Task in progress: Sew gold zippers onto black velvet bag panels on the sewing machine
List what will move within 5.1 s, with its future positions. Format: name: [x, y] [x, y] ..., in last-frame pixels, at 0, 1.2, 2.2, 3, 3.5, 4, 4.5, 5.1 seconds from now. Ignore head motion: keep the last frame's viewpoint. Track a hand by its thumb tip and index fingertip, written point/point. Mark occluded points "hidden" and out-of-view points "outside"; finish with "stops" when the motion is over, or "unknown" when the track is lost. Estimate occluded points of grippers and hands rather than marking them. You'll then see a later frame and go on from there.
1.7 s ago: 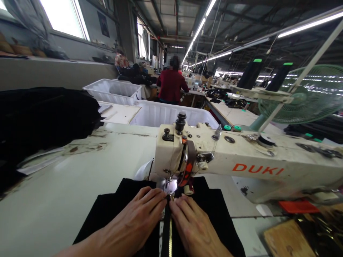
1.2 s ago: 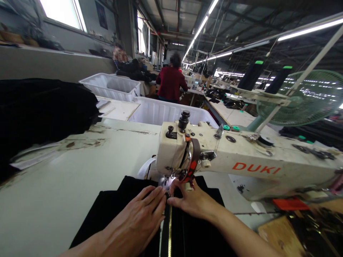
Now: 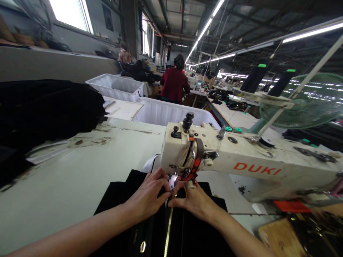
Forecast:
black velvet panel with leather flap and gold clasp: [129, 228] [130, 209] [134, 222] [136, 222] [135, 218] [134, 217] [134, 207] [133, 207]
black velvet panel with gold zipper: [198, 228] [202, 217] [203, 224] [205, 222] [205, 220] [204, 217] [203, 211] [201, 211]
left hand: [167, 192]/[168, 194] [153, 201]/[176, 193] [156, 179]/[158, 175] [161, 215]/[171, 194] [159, 208]/[171, 191] [160, 210]/[171, 191] [159, 206]/[172, 189] [158, 207]/[168, 189]
right hand: [170, 205]/[175, 197] [173, 204]/[167, 192] [174, 203]/[168, 197] [174, 203]/[168, 196] [173, 203]/[168, 194] [174, 204]/[168, 195] [173, 198]/[168, 191] [173, 198]/[168, 188]

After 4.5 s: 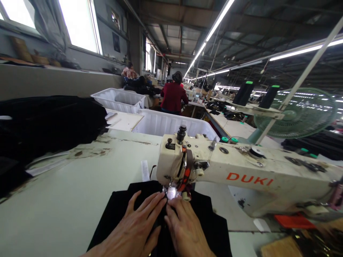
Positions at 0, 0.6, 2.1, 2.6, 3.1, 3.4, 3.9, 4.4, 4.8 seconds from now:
black velvet panel with leather flap and gold clasp: [129, 223] [127, 222] [129, 221] [129, 223] [129, 224] [130, 223] [128, 225] [122, 222] [116, 220]
black velvet panel with gold zipper: [200, 227] [199, 227] [199, 229] [199, 233] [199, 232] [198, 233] [197, 234] [200, 256] outside
left hand: [154, 222]/[169, 202] [153, 222]/[164, 202] [155, 217]/[169, 199] [155, 216]/[169, 198] [156, 216]/[170, 199] [156, 216]/[171, 198] [156, 231]/[167, 202] unknown
right hand: [169, 212]/[164, 204] [169, 212]/[165, 201] [170, 210]/[165, 201] [170, 210]/[166, 199] [170, 208]/[165, 197] [170, 209]/[165, 198] [171, 210]/[164, 200] [172, 214]/[164, 207] outside

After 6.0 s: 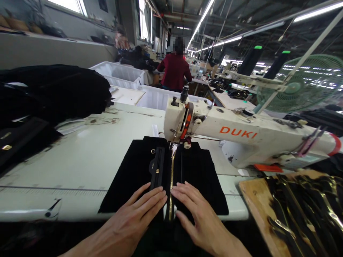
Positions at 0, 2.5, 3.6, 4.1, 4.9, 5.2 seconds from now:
black velvet panel with leather flap and gold clasp: [137, 175] [124, 188] [118, 190] [123, 188] [108, 185] [110, 191]
black velvet panel with gold zipper: [197, 178] [193, 194] [191, 196] [191, 196] [188, 200] [188, 199]
pink thread snips: [309, 143] hidden hidden [174, 182] [160, 167] [159, 170]
left hand: [142, 214]/[170, 202] [152, 217]/[162, 186] [159, 198]/[161, 181] [157, 176]/[158, 158] [145, 171]/[149, 172] [144, 166]/[148, 167]
right hand: [182, 215]/[170, 193] [300, 133]/[311, 138] [166, 160]/[168, 163] [169, 189]/[173, 179] [160, 171]/[162, 169] [160, 172]/[161, 176]

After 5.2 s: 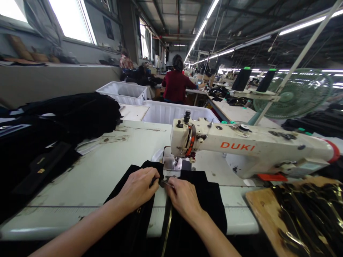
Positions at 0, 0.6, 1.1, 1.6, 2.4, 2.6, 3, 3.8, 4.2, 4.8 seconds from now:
black velvet panel with leather flap and gold clasp: [126, 207] [126, 212] [128, 213] [121, 206] [110, 200] stops
black velvet panel with gold zipper: [197, 213] [189, 215] [190, 218] [188, 222] [204, 204] [203, 203] [203, 206] [196, 219] [197, 228] [193, 241]
pink thread snips: [168, 184] [165, 183] [166, 183] [215, 169] [307, 141] [302, 144] [303, 153] stops
left hand: [154, 181]/[158, 182] [159, 182]/[157, 185] [158, 184]/[157, 188] [140, 169]/[138, 166] [175, 207]/[180, 186] [175, 206]/[188, 187] [170, 210]/[186, 193] [173, 214]/[183, 222] [170, 219]/[181, 231] [180, 223]/[181, 226]
right hand: [169, 186]/[170, 190] [166, 187]/[168, 190] [165, 184]/[167, 191] [164, 198]/[172, 193] [307, 143]/[313, 142] [308, 137]/[313, 140] [190, 182]/[185, 174] [191, 211]/[192, 213] [192, 221]/[193, 223] [186, 226]/[184, 222]

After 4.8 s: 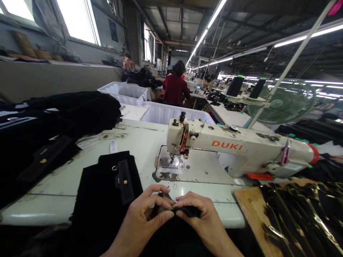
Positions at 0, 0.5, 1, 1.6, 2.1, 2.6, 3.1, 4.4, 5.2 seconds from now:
black velvet panel with leather flap and gold clasp: [106, 195] [106, 195] [106, 195] [106, 195] [106, 195] [106, 195] [75, 180] [87, 176] [87, 176]
black velvet panel with gold zipper: [182, 228] [182, 241] outside [191, 228] [153, 226] [130, 192] [120, 189] [153, 164] [150, 167]
pink thread snips: [286, 153] [286, 153] [286, 153] [286, 153] [286, 153] [286, 153] [286, 153] [286, 153] [279, 162]
left hand: [171, 210]/[171, 213] [169, 217]/[170, 191] [179, 243]/[181, 244] [180, 224]/[183, 215] [135, 187]/[156, 178] [144, 185]/[152, 170] [110, 166]/[116, 153] [171, 183]/[175, 165] [162, 185]/[174, 183]
right hand: [176, 212]/[175, 209] [182, 212]/[180, 217] [184, 223]/[184, 223] [187, 191]/[187, 198] [183, 193]/[183, 196] [159, 214]/[160, 229] [159, 194]/[149, 187] [182, 166]/[177, 162] unknown

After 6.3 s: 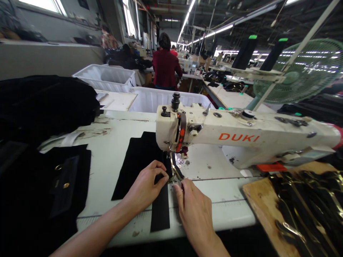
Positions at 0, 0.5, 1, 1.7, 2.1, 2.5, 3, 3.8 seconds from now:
pink thread snips: [182, 187] [177, 186] [176, 184] [184, 176] [187, 180] [185, 175] [183, 180] [176, 188]
left hand: [167, 176]/[168, 181] [168, 176]/[169, 183] [169, 180]/[171, 187] [173, 176]/[174, 181] [172, 174]/[174, 179] [172, 172]/[171, 179] [172, 174]/[173, 180] [167, 190]/[175, 182]
right hand: [178, 185]/[180, 191] [177, 185]/[179, 192] [179, 186]/[179, 191] [177, 179]/[175, 185] [177, 179]/[177, 180] [181, 177]/[177, 181] [176, 179]/[176, 183] [188, 188]/[171, 179]

